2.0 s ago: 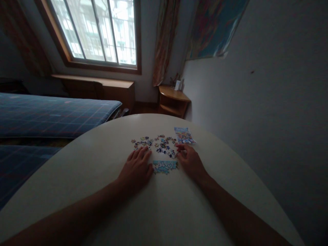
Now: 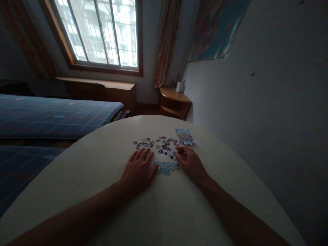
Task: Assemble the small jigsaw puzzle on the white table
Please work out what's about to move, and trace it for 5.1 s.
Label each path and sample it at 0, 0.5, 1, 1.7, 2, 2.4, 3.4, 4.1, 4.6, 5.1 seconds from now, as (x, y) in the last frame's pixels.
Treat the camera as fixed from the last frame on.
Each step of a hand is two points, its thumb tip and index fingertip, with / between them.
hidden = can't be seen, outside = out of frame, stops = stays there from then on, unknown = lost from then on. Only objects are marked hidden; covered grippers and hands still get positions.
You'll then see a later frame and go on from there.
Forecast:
left hand: (156, 165)/(154, 153) (153, 155)/(154, 148) (158, 168)/(167, 160) (157, 170)/(159, 172) (156, 170)/(158, 173) (157, 171)/(158, 173) (167, 185)/(170, 173) (167, 186)/(168, 174) (146, 156)/(147, 153) (136, 150)/(135, 149)
right hand: (179, 155)/(176, 149) (178, 154)/(175, 150) (171, 159)/(169, 153) (170, 167)/(169, 167) (169, 169)/(168, 169) (167, 169)/(167, 169) (177, 160)/(171, 156) stops

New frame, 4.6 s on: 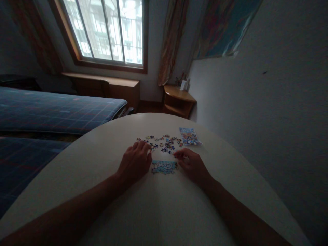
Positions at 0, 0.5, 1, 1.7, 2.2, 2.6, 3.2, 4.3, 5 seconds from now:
left hand: (149, 153)/(150, 150) (140, 148)/(138, 147) (140, 148)/(139, 147) (146, 147)/(150, 145) (156, 157)/(159, 157) (157, 160)/(159, 159) (158, 161)/(161, 161) (158, 163)/(156, 167) (158, 169)/(159, 169)
right hand: (181, 160)/(175, 156) (180, 160)/(174, 156) (180, 160)/(173, 156) (175, 161)/(170, 158) (168, 173)/(168, 170) stops

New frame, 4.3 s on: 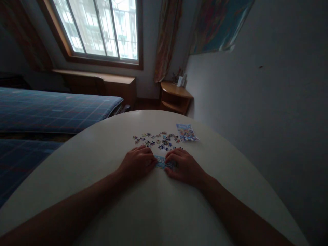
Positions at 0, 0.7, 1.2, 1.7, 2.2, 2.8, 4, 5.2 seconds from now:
left hand: (155, 160)/(154, 164) (156, 166)/(156, 166) (160, 177)/(158, 168) (169, 189)/(169, 171) (166, 187)/(166, 168) (165, 185)/(166, 169) stops
right hand: (167, 169)/(166, 164) (166, 169)/(166, 164) (166, 169)/(165, 164) (186, 151)/(181, 143) (182, 150)/(177, 146) (180, 150)/(175, 148) (181, 149)/(176, 145) (175, 151)/(172, 147)

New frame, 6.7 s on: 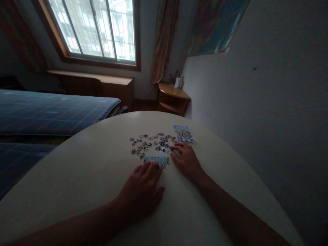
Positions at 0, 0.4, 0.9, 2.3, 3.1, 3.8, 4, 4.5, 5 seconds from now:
small multicolored jigsaw piece: (142, 156) (142, 156) (142, 156) (142, 156) (142, 156) (143, 160) (142, 161) (142, 161) (161, 176)
left hand: (161, 186)/(163, 170) (161, 186)/(163, 171) (161, 186)/(163, 170) (161, 188)/(165, 170) (162, 186)/(158, 164) (153, 171)/(149, 155) (152, 187)/(152, 167) (150, 165)/(157, 161) (149, 163)/(157, 162)
right hand: (172, 153)/(170, 148) (173, 153)/(171, 152) (174, 152)/(172, 150) (170, 155)/(171, 145) (170, 155)/(171, 147) (171, 155)/(171, 147) (170, 155)/(171, 147) (172, 161)/(168, 159) (164, 177)/(164, 173)

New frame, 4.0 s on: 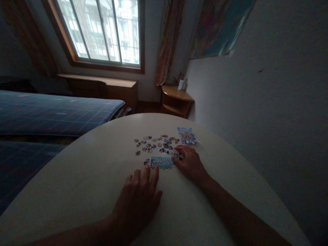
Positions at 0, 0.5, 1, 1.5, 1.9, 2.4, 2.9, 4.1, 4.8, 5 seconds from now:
small multicolored jigsaw piece: (147, 162) (147, 162) (165, 178) (165, 178) (163, 178) (161, 178) (160, 175) (158, 171) stops
left hand: (156, 189)/(157, 168) (155, 167)/(161, 163) (153, 164)/(161, 164) (157, 166)/(162, 162) (156, 166)/(162, 162) (158, 169)/(163, 164) (158, 172)/(163, 166) (145, 149)/(143, 140) (136, 144)/(138, 137) (137, 144)/(138, 138)
right hand: (174, 157)/(175, 149) (176, 163)/(172, 161) (169, 179)/(168, 175) (168, 176)/(165, 172) (165, 179)/(164, 174) (163, 179)/(164, 175) (163, 176)/(164, 175) (166, 177)/(161, 170) (167, 173)/(161, 172) (167, 173)/(162, 172)

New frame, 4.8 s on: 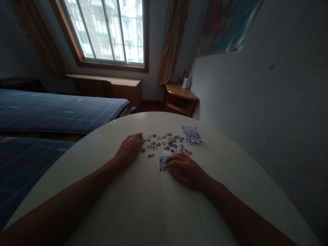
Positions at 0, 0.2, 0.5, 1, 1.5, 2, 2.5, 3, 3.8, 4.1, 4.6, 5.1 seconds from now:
left hand: (141, 142)/(142, 135) (142, 142)/(142, 136) (142, 142)/(143, 137) (145, 143)/(147, 143) (144, 142)/(146, 142) (151, 157)/(156, 149) (146, 156)/(151, 153) (149, 154)/(150, 154) (150, 154)/(151, 154) (149, 154)/(151, 154) (150, 155)/(153, 154) (151, 156)/(158, 151)
right hand: (171, 171)/(166, 169) (171, 171)/(166, 170) (170, 176)/(163, 170) (170, 187)/(159, 171) (169, 187)/(158, 172) (182, 156)/(176, 152) (185, 152)/(181, 147) (186, 156)/(184, 144) (184, 153)/(183, 142) (183, 154)/(184, 142) (182, 153)/(183, 142) (176, 156)/(171, 147)

